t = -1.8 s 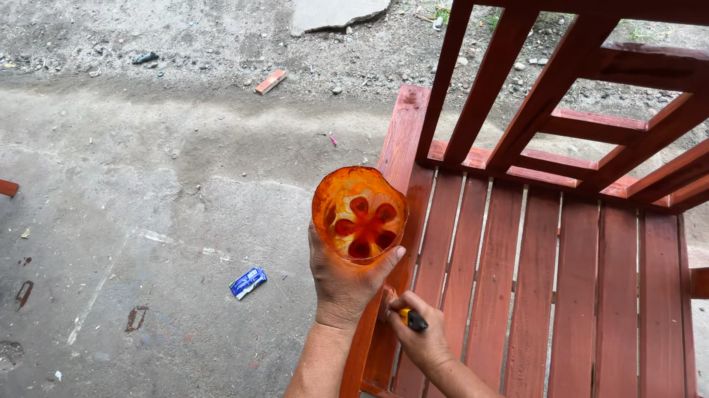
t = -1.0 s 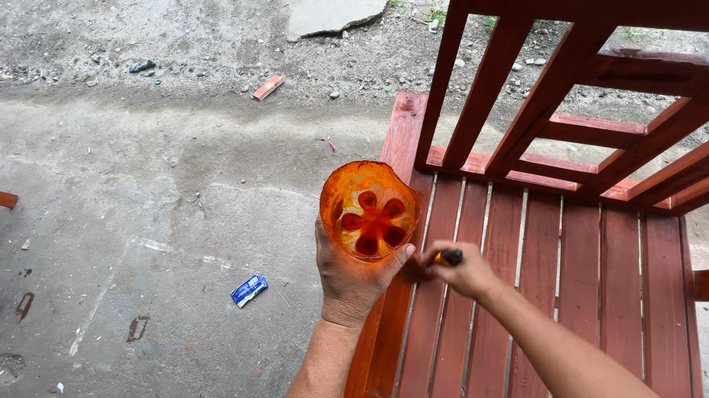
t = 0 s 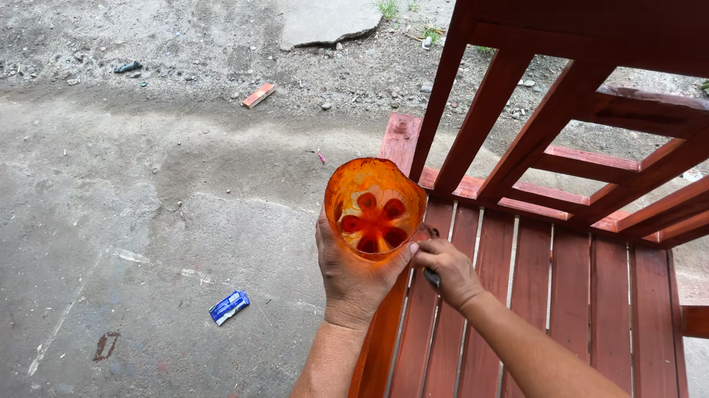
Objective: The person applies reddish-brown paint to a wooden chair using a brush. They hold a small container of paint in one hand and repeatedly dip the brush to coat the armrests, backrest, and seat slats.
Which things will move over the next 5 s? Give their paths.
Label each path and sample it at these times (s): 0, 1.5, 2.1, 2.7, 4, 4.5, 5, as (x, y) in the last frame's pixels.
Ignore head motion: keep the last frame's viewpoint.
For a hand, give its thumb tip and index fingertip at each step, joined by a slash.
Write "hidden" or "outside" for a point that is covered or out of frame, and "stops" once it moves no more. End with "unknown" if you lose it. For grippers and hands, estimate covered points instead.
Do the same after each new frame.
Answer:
orange-stained plastic paint container: (374, 209) (385, 213) (405, 233) (437, 267) (429, 323) (427, 329) (442, 327)
paintbrush with yellow and black handle: (430, 260) (445, 203) (430, 281) (414, 352) outside outside outside
left hand: (413, 247)/(345, 203) (421, 256)/(346, 201) (438, 278)/(361, 212) (460, 319)/(392, 245) (460, 378)/(386, 301) (455, 385)/(376, 307) (472, 386)/(398, 303)
right hand: (425, 265)/(414, 263) (424, 201)/(432, 205) (408, 281)/(419, 284) (396, 344)/(404, 337) outside outside outside

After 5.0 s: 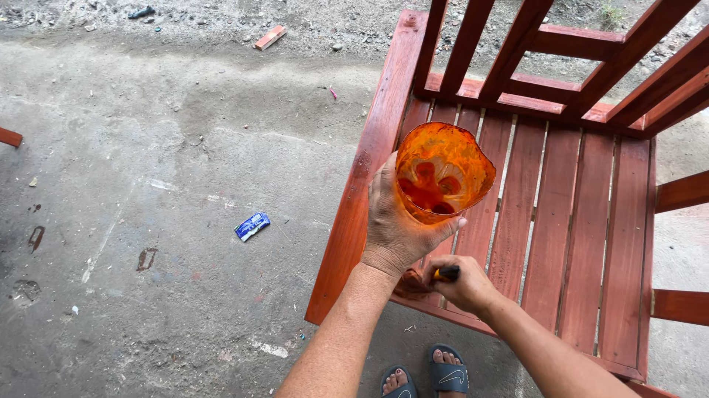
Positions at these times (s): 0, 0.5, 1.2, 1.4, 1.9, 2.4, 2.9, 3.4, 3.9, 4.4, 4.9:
orange-stained plastic paint container: (441, 174) (437, 163) (438, 129) (431, 103) (423, 69) (428, 71) (426, 107) (430, 154) (426, 164) stops
paintbrush with yellow and black handle: (431, 277) (429, 270) (444, 207) (451, 185) (457, 141) (451, 140) (432, 213) (407, 307) (405, 271) (452, 286) (459, 216)
left hand: (464, 225)/(404, 151) (462, 210)/(403, 143) (459, 170)/(407, 116) (458, 140)/(399, 95) (454, 103)/(389, 58) (458, 108)/(393, 60) (455, 146)/(389, 95) (459, 195)/(392, 141) (453, 208)/(385, 149) (454, 209)/(385, 149) (459, 207)/(394, 147)
right hand: (433, 286)/(427, 282) (429, 270)/(414, 264) (450, 211)/(436, 206) (451, 194)/(438, 190) (458, 151)/(448, 147) (449, 144)/(446, 137) (436, 221)/(426, 218) (413, 321)/(403, 318) (397, 284)/(397, 275) (451, 295)/(449, 291) (452, 215)/(453, 212)

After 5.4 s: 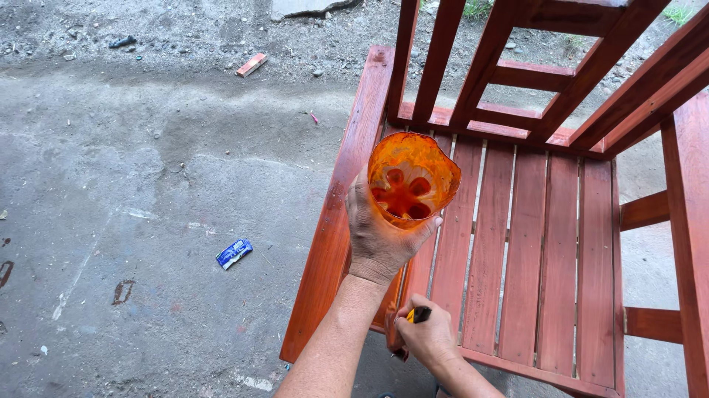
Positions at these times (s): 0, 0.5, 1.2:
orange-stained plastic paint container: (411, 181) (406, 147) (402, 111)
paintbrush with yellow and black handle: (407, 321) (438, 214) (454, 142)
left hand: (438, 221)/(371, 165) (431, 186)/(370, 131) (425, 144)/(368, 97)
right hand: (404, 318)/(407, 318) (433, 212)/(432, 213) (445, 136)/(449, 136)

